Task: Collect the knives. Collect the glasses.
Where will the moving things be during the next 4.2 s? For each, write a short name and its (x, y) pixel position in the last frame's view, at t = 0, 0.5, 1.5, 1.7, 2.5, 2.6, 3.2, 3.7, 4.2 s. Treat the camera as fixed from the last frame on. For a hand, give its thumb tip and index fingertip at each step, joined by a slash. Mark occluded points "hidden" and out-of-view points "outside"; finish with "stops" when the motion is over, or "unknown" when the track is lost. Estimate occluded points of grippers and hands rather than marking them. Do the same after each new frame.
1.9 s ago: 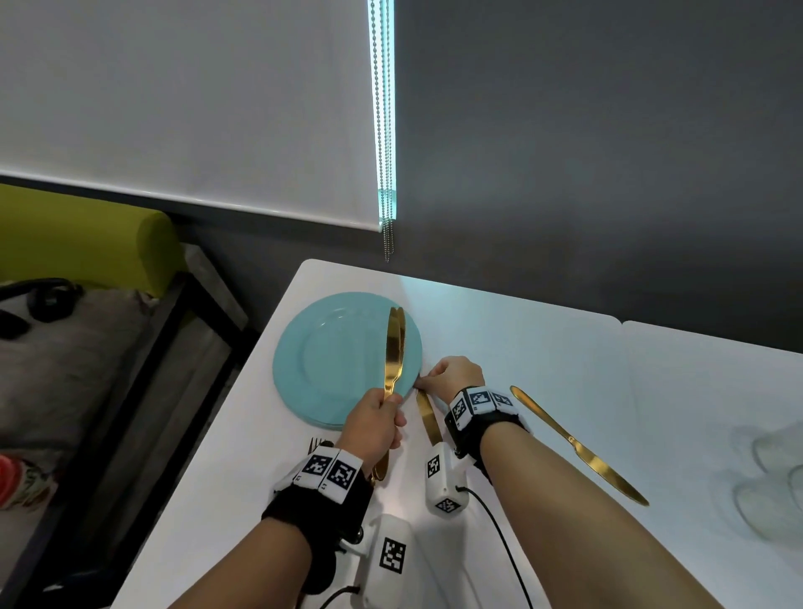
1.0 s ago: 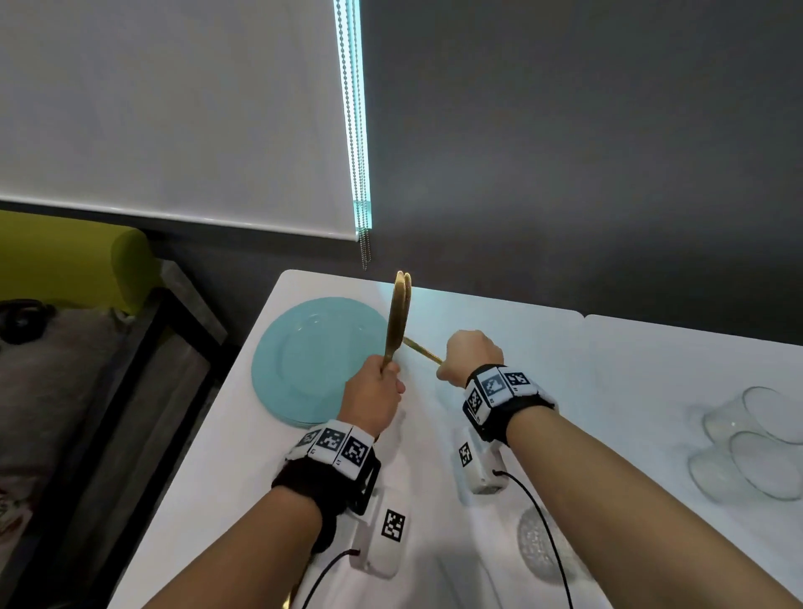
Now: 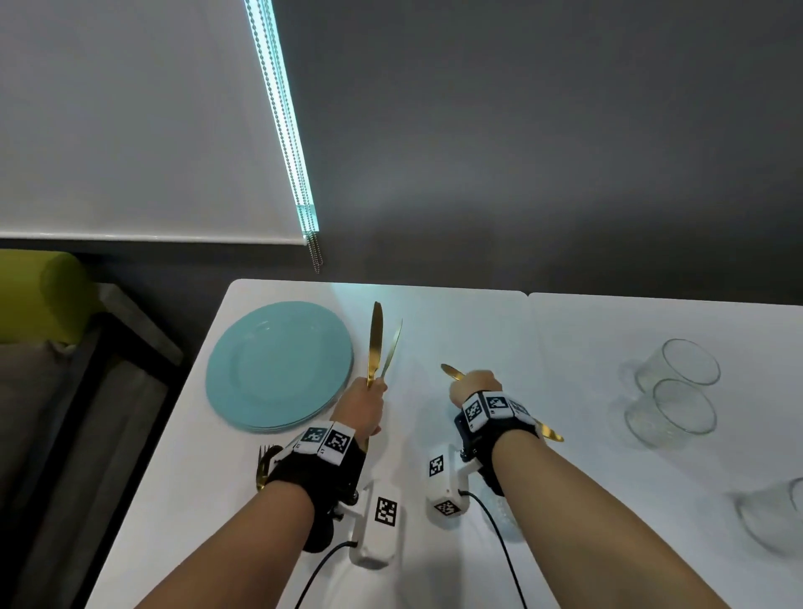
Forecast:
bunch of gold knives: (374, 379) (363, 395) (393, 481) (388, 512) (336, 530) (335, 539) (337, 522) (345, 509) (345, 509)
gold knife: (502, 402) (472, 416) hidden hidden hidden hidden hidden hidden hidden
clear drinking glass: (504, 517) (504, 517) (504, 517) (504, 517) (504, 517) (504, 517) (504, 517) (504, 517) (554, 502)
left hand: (379, 378)/(387, 390) (368, 406)/(375, 408) (396, 494)/(414, 503) (396, 526)/(409, 535) (327, 557)/(327, 572) (324, 555)/(325, 570) (323, 542)/(307, 530) (405, 504)/(384, 489) (560, 545)/(509, 466)
right hand: (462, 381)/(463, 393) (442, 390)/(451, 411) (403, 482)/(398, 492) (400, 517)/(393, 525) (386, 553)/(383, 568) (388, 553)/(386, 565) (423, 557)/(419, 571) (552, 566)/(557, 571) (775, 598)/outside

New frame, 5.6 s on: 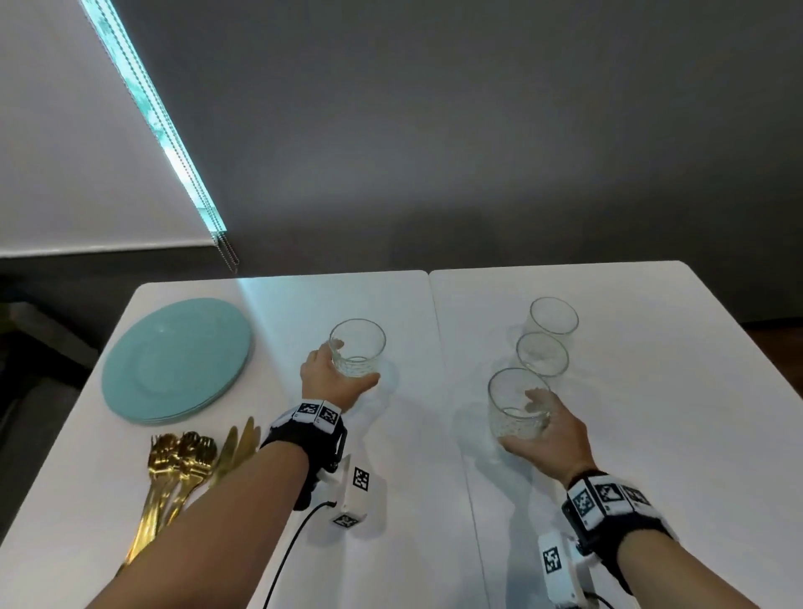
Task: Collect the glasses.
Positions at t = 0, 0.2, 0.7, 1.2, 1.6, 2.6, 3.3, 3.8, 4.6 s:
clear drinking glass: (356, 348) (308, 326) (288, 315) stops
clear drinking glass: (517, 404) (448, 369) (374, 322) (349, 309) (337, 308) stops
clear drinking glass: (541, 358) (541, 358) (541, 358) (541, 358) (541, 358) (541, 358) (511, 354) (421, 359) (283, 363)
clear drinking glass: (551, 321) (551, 321) (551, 321) (551, 321) (551, 321) (551, 321) (553, 325) (538, 324) (355, 355)
left hand: (380, 374)/(345, 348) (330, 346)/(296, 327) (311, 333)/(277, 319) (312, 343)/(269, 330) (308, 345)/(264, 333) (536, 398)/(496, 353) (535, 378)/(490, 348) (441, 385)/(406, 357) (305, 390)/(276, 359)
right hand: (500, 441)/(522, 397) (435, 407)/(458, 365) (362, 355)/(390, 324) (331, 337)/(366, 313) (323, 338)/(358, 309) (586, 433)/(595, 423) (541, 358)/(567, 328) (514, 340)/(550, 323) (338, 383)/(379, 352)

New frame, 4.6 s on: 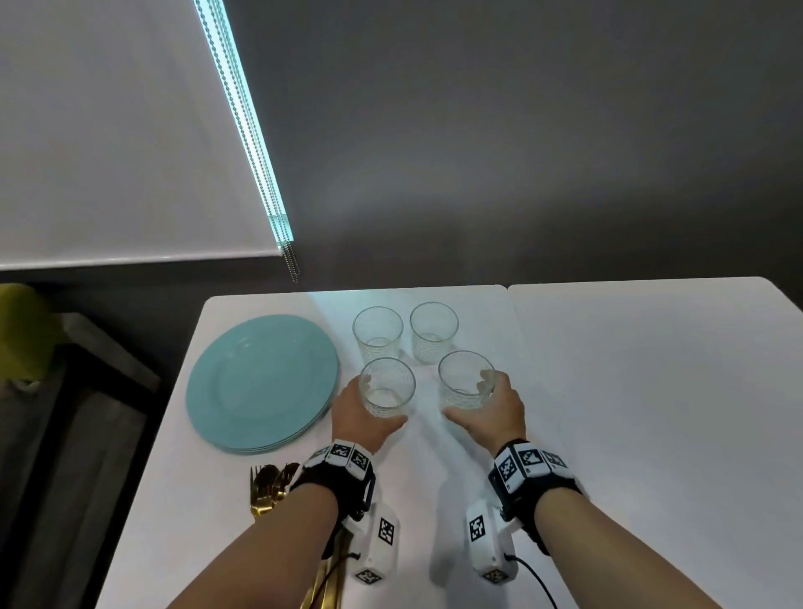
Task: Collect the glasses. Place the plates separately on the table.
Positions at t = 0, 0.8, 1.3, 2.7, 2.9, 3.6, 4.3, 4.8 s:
clear drinking glass: (465, 380) (442, 378) stops
stack of teal plates: (262, 382) (262, 382) (265, 379) (451, 284) (552, 327) (670, 362) (629, 347) (636, 362)
teal plate: hidden hidden hidden hidden hidden (767, 371) (758, 352) (752, 340)
left hand: (409, 418)/(370, 382) (404, 422)/(372, 383) (244, 402)/(221, 401) (402, 301)/(382, 276) (512, 337)/(492, 310) (651, 336)/(629, 344) (606, 325)/(587, 333) (610, 335)/(598, 343)
right hand: (445, 410)/(480, 375) (427, 415)/(463, 371) (454, 432)/(486, 395) (597, 302)/(568, 319) (640, 328)/(641, 332) outside (801, 384)/(791, 380) (796, 369)/(792, 382)

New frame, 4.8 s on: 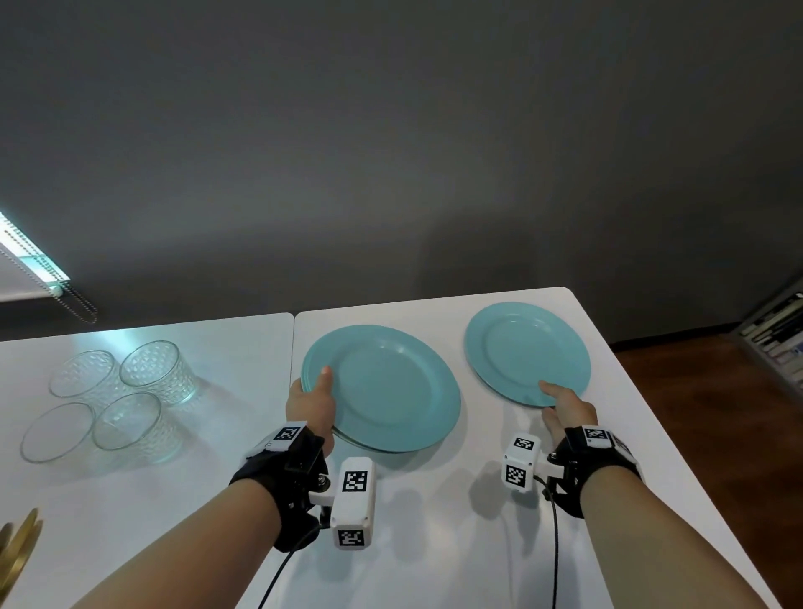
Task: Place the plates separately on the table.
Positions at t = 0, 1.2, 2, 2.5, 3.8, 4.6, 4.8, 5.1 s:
stack of teal plates: (380, 388) (303, 367) (257, 379) (272, 379) (345, 544) (413, 554) (424, 561) (428, 571)
teal plate: hidden (450, 344) (364, 373) (362, 372) (354, 373) stops
teal plate: hidden hidden hidden hidden (406, 528) (634, 607) (629, 592) (631, 587)
left hand: (325, 365)/(325, 373) (237, 366)/(240, 373) (187, 382)/(196, 387) (205, 378)/(213, 385) (278, 452)/(300, 468) (338, 480)/(350, 498) (345, 490)/(357, 505) (346, 503)/(358, 516)
right hand: (539, 384)/(551, 396) (490, 354)/(499, 353) (389, 393)/(398, 386) (389, 389)/(393, 387) (469, 571)/(475, 555) outside outside outside

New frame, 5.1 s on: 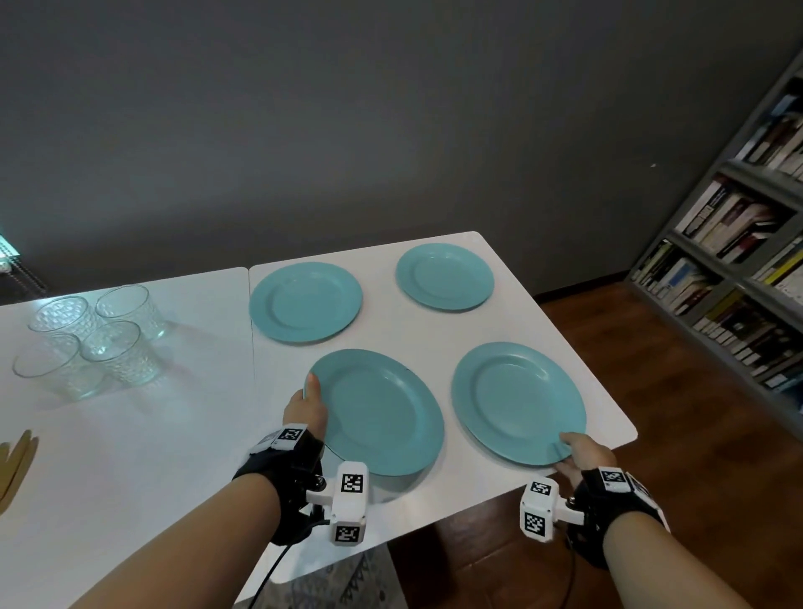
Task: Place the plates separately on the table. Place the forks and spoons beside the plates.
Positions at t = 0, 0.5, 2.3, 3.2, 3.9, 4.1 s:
stack of teal plates: (375, 412) (369, 420) (341, 463) stops
left hand: (308, 371)/(319, 393) (290, 381)/(306, 399) (265, 448)/(255, 458) (195, 400)/(200, 391) outside outside
right hand: (559, 437)/(567, 442) (504, 416)/(499, 406) (429, 419)/(430, 416) (406, 360)/(400, 361) (147, 433)/(138, 432) (165, 436)/(157, 435)

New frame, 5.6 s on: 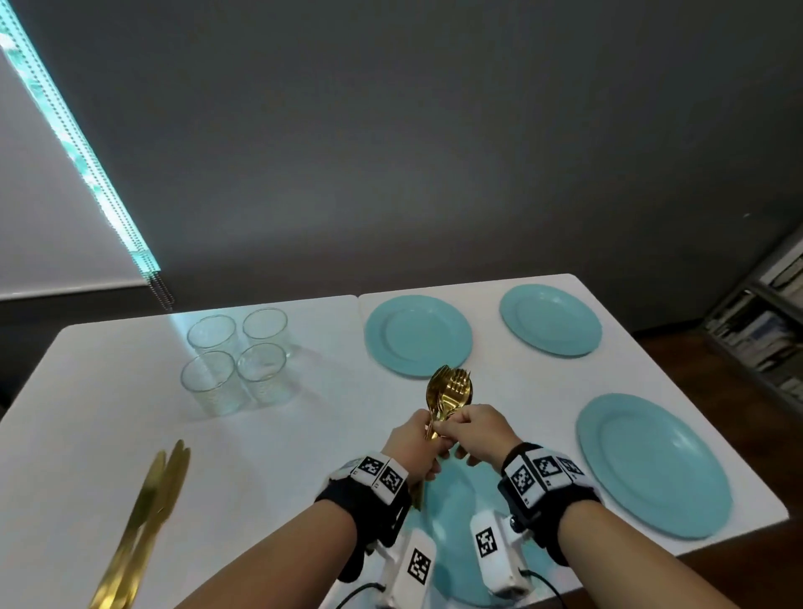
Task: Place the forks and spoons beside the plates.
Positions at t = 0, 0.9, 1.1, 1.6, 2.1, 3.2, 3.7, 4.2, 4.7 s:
bunch of gold forks and spoons: (437, 423) (475, 432) (456, 427) (453, 439) (473, 437) (502, 444) (457, 470) (491, 448) (575, 418)
gold fork: hidden (554, 428) (556, 442) (587, 492) (581, 473) hidden (596, 481) stops
gold spoon: hidden hidden hidden hidden hidden hidden hidden (574, 448) (731, 444)
left hand: (444, 435)/(439, 430) (481, 425)/(487, 433) (463, 423)/(468, 431) (462, 434)/(467, 442) (479, 433)/(480, 435) (508, 447)/(510, 440) (466, 480)/(470, 462) (500, 458)/(505, 453) (580, 424)/(583, 416)
right hand: (433, 422)/(446, 435) (551, 419)/(557, 426) (553, 440)/(555, 442) (586, 493)/(583, 490) (589, 473)/(583, 474) (532, 434)/(538, 445) (463, 464)/(472, 475) (573, 442)/(578, 452) (735, 436)/(731, 445)

